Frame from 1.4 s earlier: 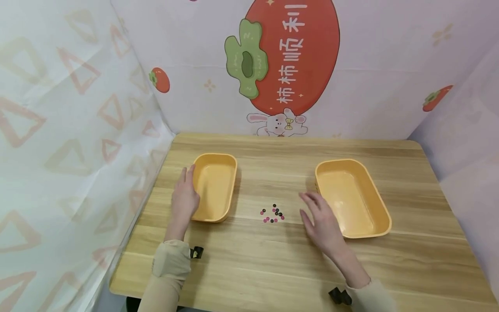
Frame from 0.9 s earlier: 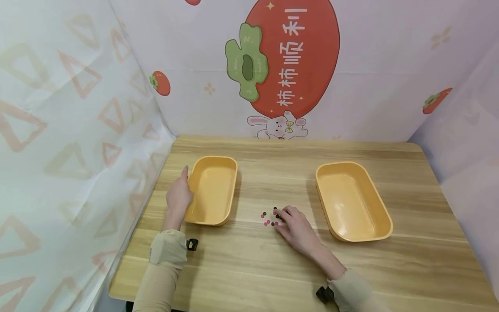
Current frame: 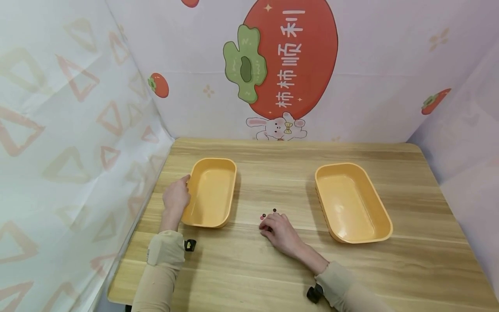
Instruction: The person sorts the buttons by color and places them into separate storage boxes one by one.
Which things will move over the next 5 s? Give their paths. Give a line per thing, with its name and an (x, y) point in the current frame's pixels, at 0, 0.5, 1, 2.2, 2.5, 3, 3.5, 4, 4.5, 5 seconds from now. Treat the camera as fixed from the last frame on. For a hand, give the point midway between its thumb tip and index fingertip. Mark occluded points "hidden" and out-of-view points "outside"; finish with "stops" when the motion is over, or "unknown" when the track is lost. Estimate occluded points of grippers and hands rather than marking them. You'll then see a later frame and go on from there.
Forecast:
small pink button: (261, 218) (261, 218) (261, 217) (259, 208) (257, 205) (251, 195) (233, 188) (216, 187) (225, 200) (225, 200)
right hand: (260, 234) (268, 220) (261, 217) (257, 209) (256, 206) (250, 197) (231, 190) (214, 190) (217, 189) (250, 203)

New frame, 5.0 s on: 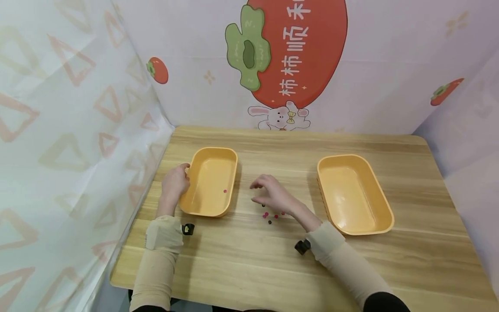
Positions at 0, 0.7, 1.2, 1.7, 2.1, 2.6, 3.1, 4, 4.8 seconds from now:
small pink button: (267, 213) (267, 213) (265, 215) (262, 216) (261, 215) (256, 200) (242, 190) (214, 189) (219, 198)
right hand: (251, 195) (264, 219) (263, 220) (261, 222) (259, 217) (255, 204) (242, 192) (213, 192) (213, 188)

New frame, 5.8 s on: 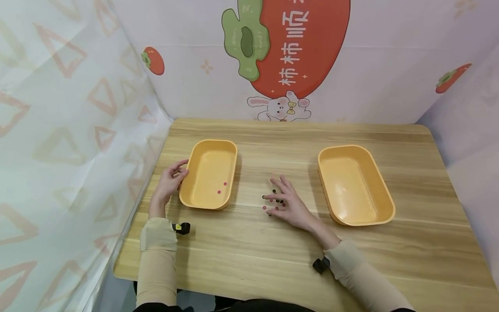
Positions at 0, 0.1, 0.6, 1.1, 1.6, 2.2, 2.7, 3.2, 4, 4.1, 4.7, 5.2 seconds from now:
small pink button: (264, 207) (264, 207) (264, 207) (264, 207) (264, 207) (261, 206) (263, 207) (261, 210) (258, 203) (256, 200) (233, 179) (212, 177)
right hand: (266, 207) (266, 209) (264, 209) (263, 202) (265, 202) (260, 207) (263, 210) (260, 213) (256, 208) (253, 203) (229, 181) (208, 179)

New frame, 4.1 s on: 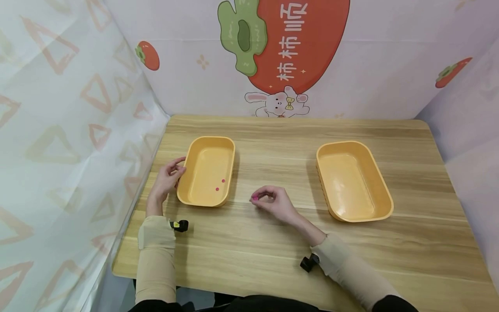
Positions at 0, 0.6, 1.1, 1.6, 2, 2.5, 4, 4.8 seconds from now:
small pink button: (254, 198) (231, 176) (210, 174) (211, 178) stops
right hand: (252, 201) (227, 179) (205, 177) (203, 171) (224, 162) (270, 172) (282, 202) (273, 197)

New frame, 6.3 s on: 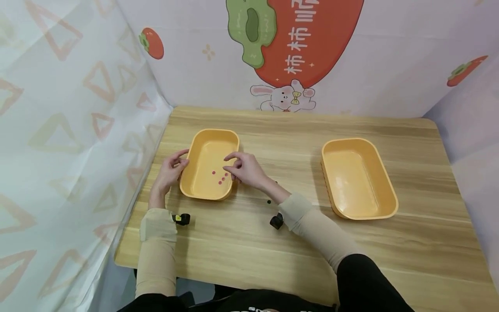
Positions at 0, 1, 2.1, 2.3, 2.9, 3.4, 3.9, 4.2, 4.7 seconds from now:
small pink button: (272, 192) (272, 192) (274, 193) (274, 194) (272, 185) (257, 172) (225, 168) stops
right hand: (223, 165) (270, 188) (274, 196) (274, 197) (272, 188) (257, 174) (225, 170) (222, 167) (222, 167)

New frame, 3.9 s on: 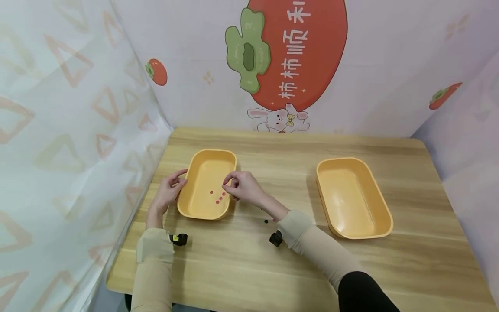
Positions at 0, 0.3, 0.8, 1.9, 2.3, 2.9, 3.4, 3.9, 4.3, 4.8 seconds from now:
right hand: (223, 188) (220, 185) (220, 184) (269, 203) (274, 215) (272, 223) (274, 223) (275, 228) (276, 227) (275, 219)

